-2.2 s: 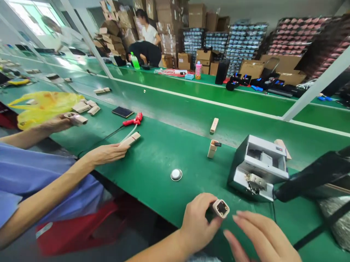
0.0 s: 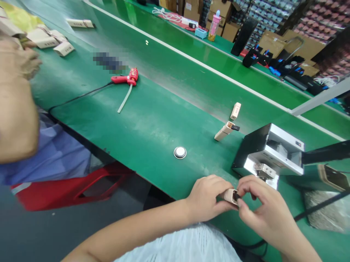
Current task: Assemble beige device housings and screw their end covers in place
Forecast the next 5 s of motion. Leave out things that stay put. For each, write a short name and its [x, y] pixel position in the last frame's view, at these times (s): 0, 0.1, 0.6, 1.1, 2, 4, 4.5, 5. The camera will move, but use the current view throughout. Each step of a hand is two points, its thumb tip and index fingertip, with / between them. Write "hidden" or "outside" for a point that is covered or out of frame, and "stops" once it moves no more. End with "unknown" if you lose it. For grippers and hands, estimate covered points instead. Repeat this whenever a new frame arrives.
beige device housing with pink ring: [230, 196] [231, 197] [231, 198] [231, 195] [236, 202] [269, 256] [274, 253] [271, 241]
left hand: [244, 209]/[231, 196] [245, 209]/[232, 197] [245, 208]/[235, 197] [241, 202]/[234, 195] [248, 220]/[241, 205] outside/[264, 233] outside/[267, 232] outside/[272, 225]
right hand: [242, 198]/[242, 199] [242, 197]/[245, 200] [243, 200]/[239, 199] [244, 196]/[243, 202] [254, 214]/[251, 191] unknown

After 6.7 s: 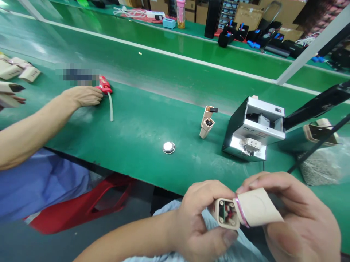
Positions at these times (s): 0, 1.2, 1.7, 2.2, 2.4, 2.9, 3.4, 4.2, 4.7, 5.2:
beige device housing with pink ring: [241, 211] [239, 215] [242, 214] [232, 207] [228, 202] [222, 184] [219, 176] [215, 172] stops
left hand: [241, 247]/[241, 206] [232, 247]/[235, 205] [249, 243]/[245, 197] [246, 241]/[242, 192] [240, 231]/[236, 191] [232, 197]/[233, 174] [231, 187]/[228, 175] [228, 184]/[225, 170] stops

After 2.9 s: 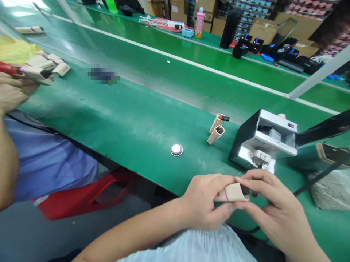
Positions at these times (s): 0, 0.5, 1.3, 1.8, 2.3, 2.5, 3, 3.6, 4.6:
beige device housing with pink ring: [230, 193] [226, 184] [222, 180] [221, 181] [222, 181] [222, 181] [222, 179] [227, 180] [230, 182]
black electric screwdriver: [324, 132] [324, 132] [324, 132] [324, 132] [324, 132] [324, 132] [324, 132] [329, 126] [342, 128]
left hand: [239, 208]/[241, 184] [237, 198]/[235, 184] [236, 194]/[232, 179] [235, 192]/[232, 180] [236, 193]/[231, 180] [235, 192]/[231, 179] [232, 188]/[229, 179] [233, 186]/[235, 180] [240, 191]/[238, 179]
right hand: [237, 198]/[237, 184] [237, 187]/[231, 182] [235, 186]/[228, 181] [239, 188]/[223, 184] [237, 183]/[231, 185] [237, 189]/[230, 185] [234, 188]/[223, 181] [299, 136]/[310, 128] outside/[331, 105]

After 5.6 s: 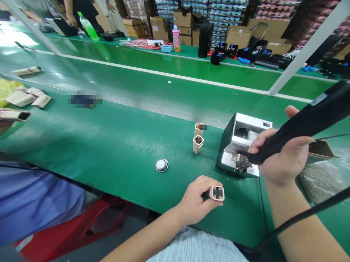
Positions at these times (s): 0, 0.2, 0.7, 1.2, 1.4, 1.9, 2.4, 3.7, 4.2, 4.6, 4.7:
black electric screwdriver: [301, 127] [301, 129] [295, 139] [290, 173] [285, 167] [279, 174] [280, 172] hidden hidden [296, 203] [296, 204]
left hand: [226, 203]/[224, 190] [226, 204]/[223, 190] [226, 203]/[223, 190] [227, 204]/[224, 191] [228, 204]/[225, 191] [227, 204]/[224, 190] [228, 205]/[224, 191] [233, 217]/[221, 185] [229, 202]/[227, 202] [243, 222]/[221, 169] [242, 221]/[220, 168]
right hand: [314, 138]/[284, 110] [311, 141]/[281, 112] [330, 159]/[281, 121] unknown

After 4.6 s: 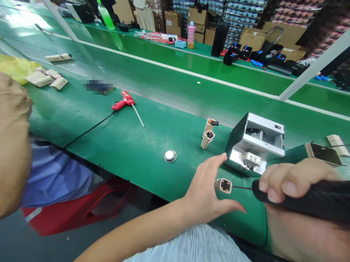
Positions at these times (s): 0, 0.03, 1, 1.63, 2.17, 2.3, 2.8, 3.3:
black electric screwdriver: [307, 196] [307, 196] [286, 181] [302, 148] [310, 131] [307, 134] [295, 154] [275, 190]
left hand: [249, 213]/[231, 163] [247, 212]/[230, 162] [240, 200]/[232, 187] [233, 198]/[229, 188] [232, 196]/[227, 186] [233, 196]/[228, 186] stops

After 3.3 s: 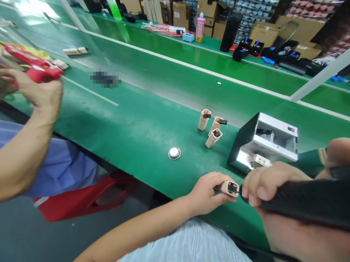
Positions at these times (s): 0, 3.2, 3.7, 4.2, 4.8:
beige device housing with pink ring: [228, 188] [210, 98] stops
beige device housing with black end insert: [214, 138] [214, 138] [214, 138] [220, 182] [217, 190]
black electric screwdriver: [304, 202] hidden hidden [322, 140] [322, 140]
left hand: [240, 200]/[236, 189] [192, 91]/[188, 89] [211, 146]/[209, 134] [223, 185]/[218, 177] [231, 203]/[228, 188]

